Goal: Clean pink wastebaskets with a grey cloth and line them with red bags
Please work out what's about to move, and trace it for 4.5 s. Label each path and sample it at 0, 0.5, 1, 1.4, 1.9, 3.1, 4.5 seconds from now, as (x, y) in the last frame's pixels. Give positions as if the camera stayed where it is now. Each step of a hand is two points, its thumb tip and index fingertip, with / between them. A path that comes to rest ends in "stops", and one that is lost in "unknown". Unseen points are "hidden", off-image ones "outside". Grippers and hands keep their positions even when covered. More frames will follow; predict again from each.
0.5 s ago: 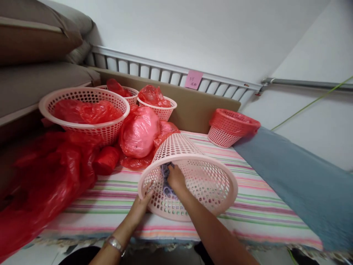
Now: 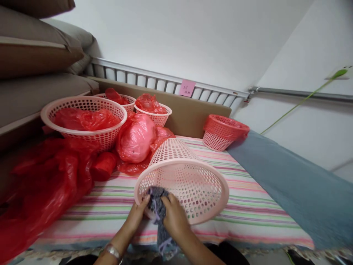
grey cloth: (159, 213) (163, 178) (158, 221) (161, 201) (166, 177) hidden (161, 186)
left hand: (150, 194)/(151, 186) (154, 195)/(150, 188) (153, 195)/(155, 188) (148, 190)/(145, 179) (153, 194)/(148, 182) (152, 191)/(152, 184) (155, 196)/(154, 187)
right hand: (169, 211)/(160, 200) (164, 162)/(165, 156) (167, 225)/(158, 215) (169, 199)/(163, 188) (169, 165)/(168, 158) unknown

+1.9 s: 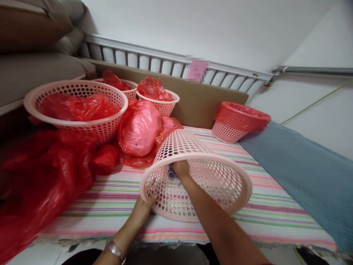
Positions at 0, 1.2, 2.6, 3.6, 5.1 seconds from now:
grey cloth: (172, 171) hidden (167, 180) (171, 173) (169, 177)
left hand: (158, 192)/(153, 177) (157, 189)/(157, 180) (161, 194)/(159, 182) (160, 196)/(158, 180) (156, 189)/(154, 180)

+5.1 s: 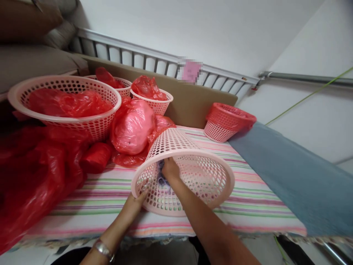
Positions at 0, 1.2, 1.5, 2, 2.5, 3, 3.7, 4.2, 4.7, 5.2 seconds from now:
pink perforated wastebasket: (181, 172) (183, 173) (181, 175) (185, 174) (180, 173) (194, 179) (184, 174) (185, 177) (188, 173) (184, 175)
grey cloth: (162, 175) (161, 180) (159, 216) (162, 182) (161, 171) (168, 213) (166, 171) (162, 205) (166, 172) (160, 220)
left hand: (148, 186)/(146, 178) (153, 194)/(152, 184) (153, 193)/(155, 183) (154, 193)/(155, 186) (146, 188)/(145, 180) (158, 196)/(161, 184) (152, 186)/(150, 178) (153, 189)/(152, 181) (155, 191)/(154, 183) (153, 190)/(156, 184)
right hand: (165, 166)/(163, 158) (165, 170)/(162, 163) (167, 218)/(160, 207) (164, 168)/(162, 160) (166, 162)/(164, 155) (175, 217)/(166, 200) (171, 164)/(168, 155) (171, 205)/(164, 192) (168, 158)/(167, 152) (170, 220)/(162, 208)

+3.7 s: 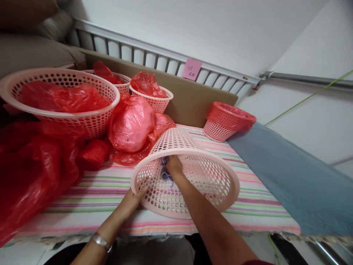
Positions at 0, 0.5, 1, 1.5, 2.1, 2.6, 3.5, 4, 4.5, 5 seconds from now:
pink perforated wastebasket: (184, 173) (184, 176) (187, 172) (183, 174) (187, 170) (183, 172) (186, 173) (187, 169) (183, 171) (176, 171)
grey cloth: (165, 169) (160, 203) (165, 170) (158, 218) (163, 169) (159, 194) (168, 183) (168, 165) (162, 185) (161, 200)
left hand: (150, 184)/(149, 176) (152, 188)/(150, 180) (153, 190)/(152, 181) (151, 188)/(154, 182) (152, 189)/(154, 183) (153, 189)/(154, 184) (154, 188)/(155, 182) (154, 189)/(156, 184) (155, 190)/(157, 187) (153, 188)/(151, 183)
right hand: (170, 162)/(168, 154) (169, 203)/(163, 191) (167, 157)/(166, 150) (167, 218)/(160, 207) (164, 154)/(166, 145) (164, 191)/(160, 186) (168, 191)/(168, 174) (163, 156)/(164, 153) (161, 188)/(161, 181) (162, 208)/(160, 199)

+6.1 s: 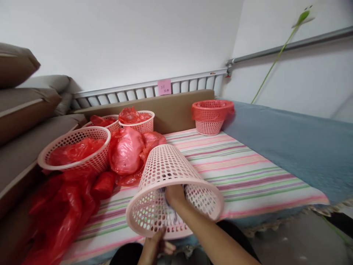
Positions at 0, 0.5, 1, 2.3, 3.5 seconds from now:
pink perforated wastebasket: (172, 191) (171, 188) (171, 190) (177, 193) (173, 204)
grey cloth: (167, 197) (165, 192) (168, 212) (172, 232) (164, 206)
left hand: (165, 223)/(161, 219) (165, 221)/(162, 214) (168, 231)/(160, 218) (155, 232)/(161, 223) (152, 250)/(148, 234)
right hand: (167, 184)/(163, 178) (166, 189)/(163, 184) (171, 217)/(167, 210) (178, 247)/(171, 235) (156, 188)/(154, 182)

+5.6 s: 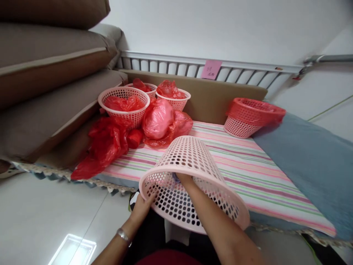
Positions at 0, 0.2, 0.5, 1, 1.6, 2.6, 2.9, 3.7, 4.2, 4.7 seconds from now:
pink perforated wastebasket: (191, 184) (188, 184) (186, 185) (177, 173) (173, 176) (209, 163) (204, 158) (200, 157) (202, 157) (203, 158)
grey cloth: hidden (169, 188) (160, 205) (167, 171) (151, 199) (189, 161) (192, 154) (193, 155) (192, 158) (187, 168)
left hand: (156, 191)/(154, 182) (155, 191)/(153, 181) (152, 191)/(152, 182) (152, 193)/(150, 180) (145, 185)/(150, 182) (182, 167)/(181, 163) (184, 163)/(182, 162) (180, 164)/(174, 158) (179, 167)/(176, 160) (179, 167)/(177, 161)

